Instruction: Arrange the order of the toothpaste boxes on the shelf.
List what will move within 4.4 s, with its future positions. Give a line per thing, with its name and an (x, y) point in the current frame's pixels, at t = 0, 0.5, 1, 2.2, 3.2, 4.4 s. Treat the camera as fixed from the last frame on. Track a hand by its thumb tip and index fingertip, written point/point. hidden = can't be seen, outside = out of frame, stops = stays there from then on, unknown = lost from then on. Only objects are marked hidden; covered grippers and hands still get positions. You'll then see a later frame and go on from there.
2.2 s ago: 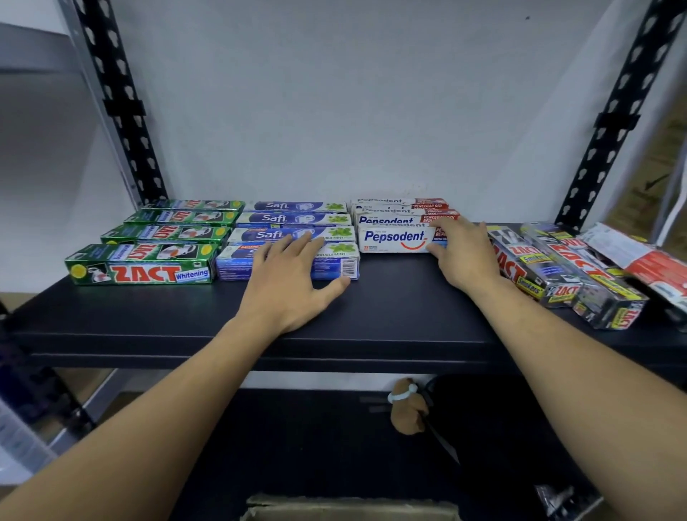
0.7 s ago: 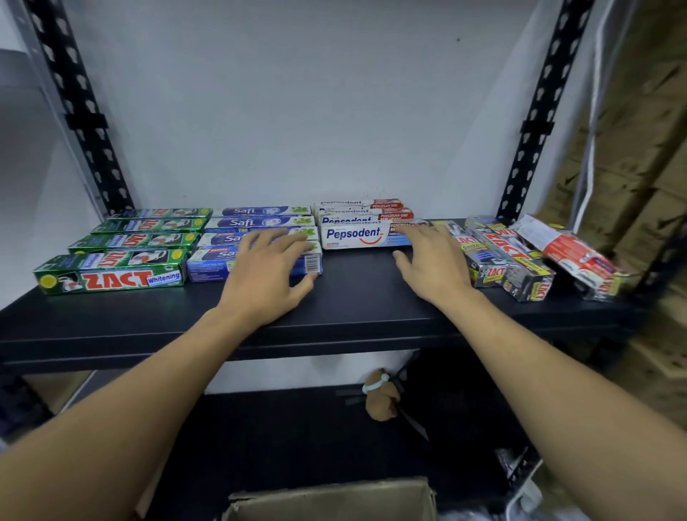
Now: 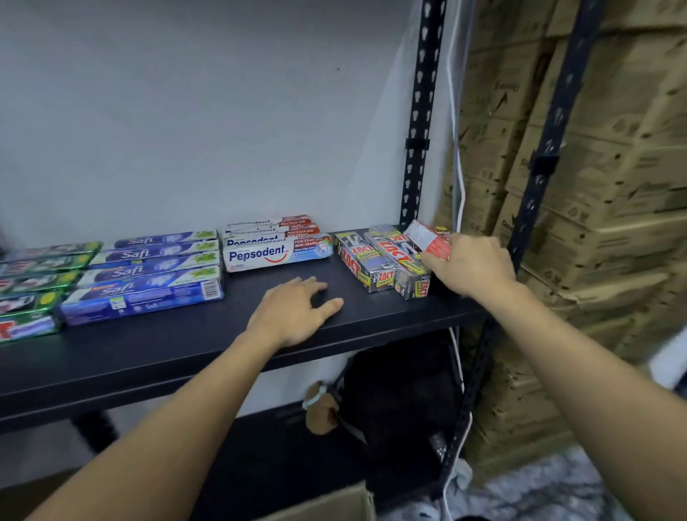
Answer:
red and white Pepsodent toothpaste box: (440, 246) (444, 245) (390, 250) (280, 302) (290, 303) (306, 296)
left hand: (339, 299)/(326, 282) (339, 299)/(325, 282) (313, 275)/(303, 264) (224, 325)/(219, 303) (248, 321)/(240, 311) (195, 297)/(179, 268)
right hand: (424, 252)/(452, 249) (453, 244)/(451, 242) (415, 254)/(414, 238) (315, 302)/(313, 294) (311, 287)/(329, 269) (298, 289)/(301, 282)

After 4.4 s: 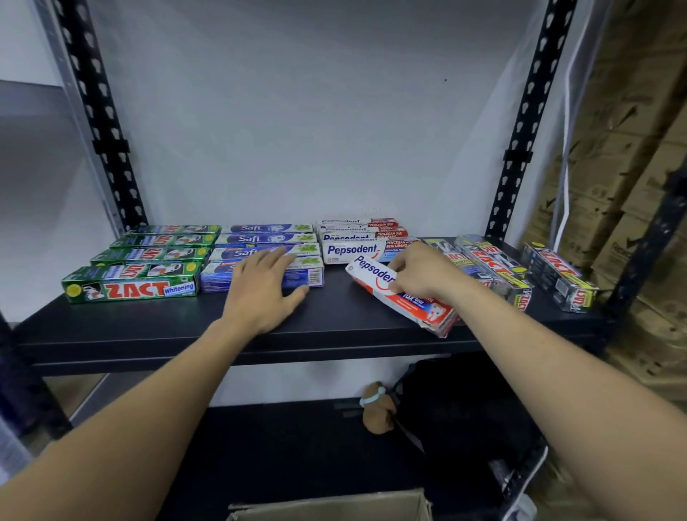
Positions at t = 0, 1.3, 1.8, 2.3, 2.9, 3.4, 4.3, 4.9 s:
red and white Pepsodent toothpaste box: (400, 294) (372, 264) (372, 265) (373, 264) (389, 258) stops
black and silver Zact toothpaste box: (459, 261) (459, 261) (459, 261) (459, 261) (459, 261) (469, 270) (413, 285) (451, 222)
left hand: (306, 282)/(292, 254) (308, 284)/(293, 257) (308, 285)/(292, 258) (307, 285)/(295, 254) (474, 292)/(466, 262) (494, 297)/(473, 285) (390, 302)/(395, 276) (411, 256)/(394, 224)
right hand: (399, 286)/(398, 280) (371, 267)/(370, 245) (376, 268)/(374, 249) (383, 266)/(380, 245) (491, 271)/(492, 259) (514, 278)/(522, 271) (436, 291)/(424, 252) (472, 224)/(463, 198)

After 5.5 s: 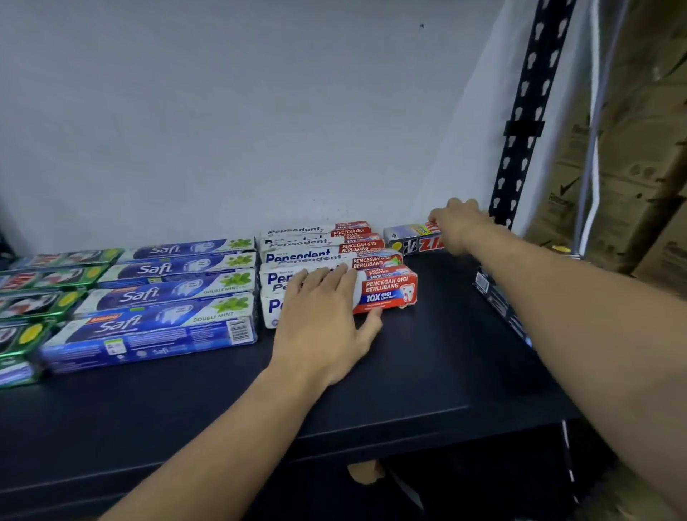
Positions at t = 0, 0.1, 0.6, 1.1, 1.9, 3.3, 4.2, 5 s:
black and silver Zact toothpaste box: (496, 298) hidden hidden hidden hidden (525, 388) (438, 388) (480, 326)
left hand: (380, 304)/(353, 264) (380, 303)/(354, 261) (381, 304)/(356, 259) (379, 308)/(359, 268) (378, 308)/(358, 268) (426, 394)/(427, 356) (356, 367)/(369, 363) (354, 307)/(348, 279)
right hand: (449, 240)/(434, 221) (447, 246)/(431, 226) (422, 244)/(425, 217) (416, 239)/(425, 215) (432, 244)/(426, 205) (503, 442)/(516, 363) (476, 401)/(468, 331) (512, 334)/(487, 302)

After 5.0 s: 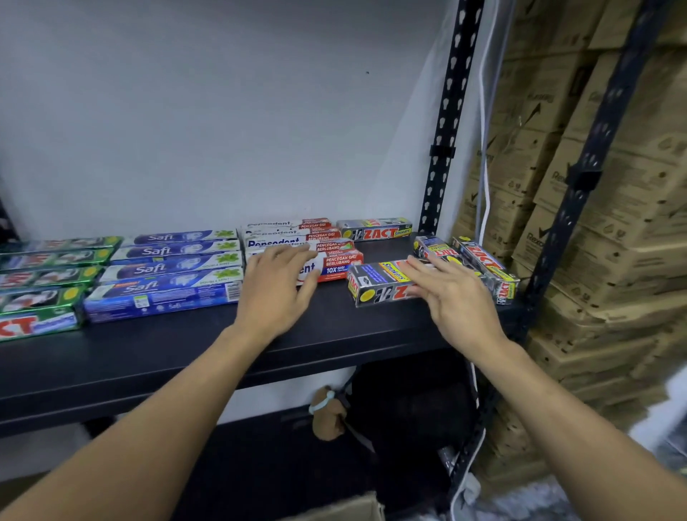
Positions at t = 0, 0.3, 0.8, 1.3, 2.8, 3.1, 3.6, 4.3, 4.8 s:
black and silver Zact toothpaste box: (397, 279) (396, 227) (379, 235) (382, 237) stops
black and silver Zact toothpaste box: (441, 254) (441, 254) (441, 254) (441, 254) (438, 256) (437, 263) (433, 299) (425, 299) (419, 280)
left hand: (318, 269)/(314, 254) (321, 278)/(305, 250) (318, 281)/(304, 254) (317, 281)/(305, 253) (313, 274)/(309, 249) (312, 301)/(315, 290) (347, 308)/(343, 289) (391, 306)/(384, 284) (373, 323)/(354, 295)
right hand: (419, 286)/(404, 266) (413, 227)/(406, 213) (392, 228)/(380, 223) (396, 241)/(389, 240) (428, 267)/(433, 251) (453, 284)/(443, 274) (458, 313)/(439, 294) (428, 313)/(423, 284) (423, 290)/(417, 266)

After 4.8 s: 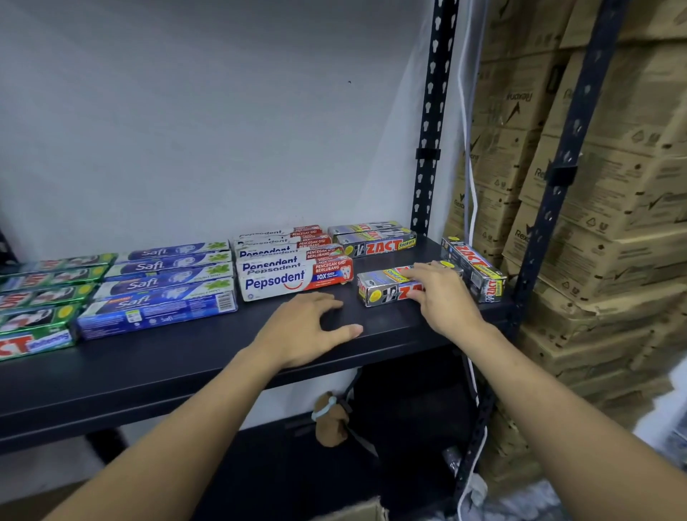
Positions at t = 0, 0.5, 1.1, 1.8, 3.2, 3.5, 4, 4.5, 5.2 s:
black and silver Zact toothpaste box: (406, 283) (399, 261) (387, 252) stops
black and silver Zact toothpaste box: (472, 269) (472, 269) (472, 269) (472, 269) (411, 302) (402, 304) (409, 300) (415, 285) (403, 266)
left hand: (360, 327)/(343, 300) (361, 325)/(345, 301) (362, 325)/(344, 303) (361, 323)/(344, 303) (361, 312)/(350, 274) (357, 312)/(355, 297) (362, 301)/(361, 287) (358, 316)/(342, 301) (358, 316)/(343, 300)
right hand: (411, 292)/(404, 268) (406, 272)/(397, 254) (393, 261)/(387, 247) (398, 264)/(385, 242) (451, 330)/(424, 297) (444, 324)/(417, 288) (439, 306)/(433, 279) (419, 291)/(421, 272) (410, 274)/(407, 259)

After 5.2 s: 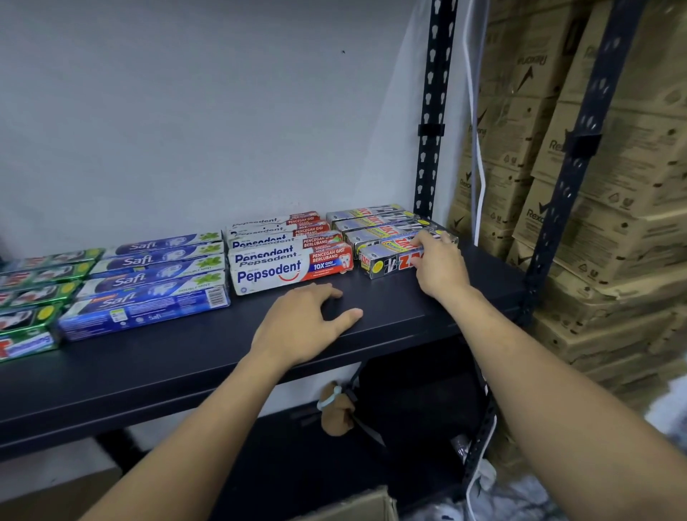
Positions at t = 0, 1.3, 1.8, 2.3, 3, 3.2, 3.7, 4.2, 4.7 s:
red and white Pepsodent toothpaste box: (288, 249) (296, 245) (299, 243) (300, 243) (291, 249) (291, 249) (291, 249) (283, 252) (285, 251)
left hand: (358, 309)/(342, 292) (301, 258)/(300, 253) (311, 243)/(296, 261) (314, 247)/(296, 257) (320, 270)/(303, 254) (322, 290)/(305, 251) (248, 279)/(238, 251) (186, 299)/(171, 277) (184, 297)/(170, 277)
right hand: (415, 261)/(410, 245) (399, 255)/(395, 236) (398, 254)/(394, 234) (398, 254)/(394, 237) (396, 257)/(391, 242) (392, 261)/(390, 244) (350, 263)/(350, 240) (284, 244)/(292, 246) (279, 251)/(277, 243)

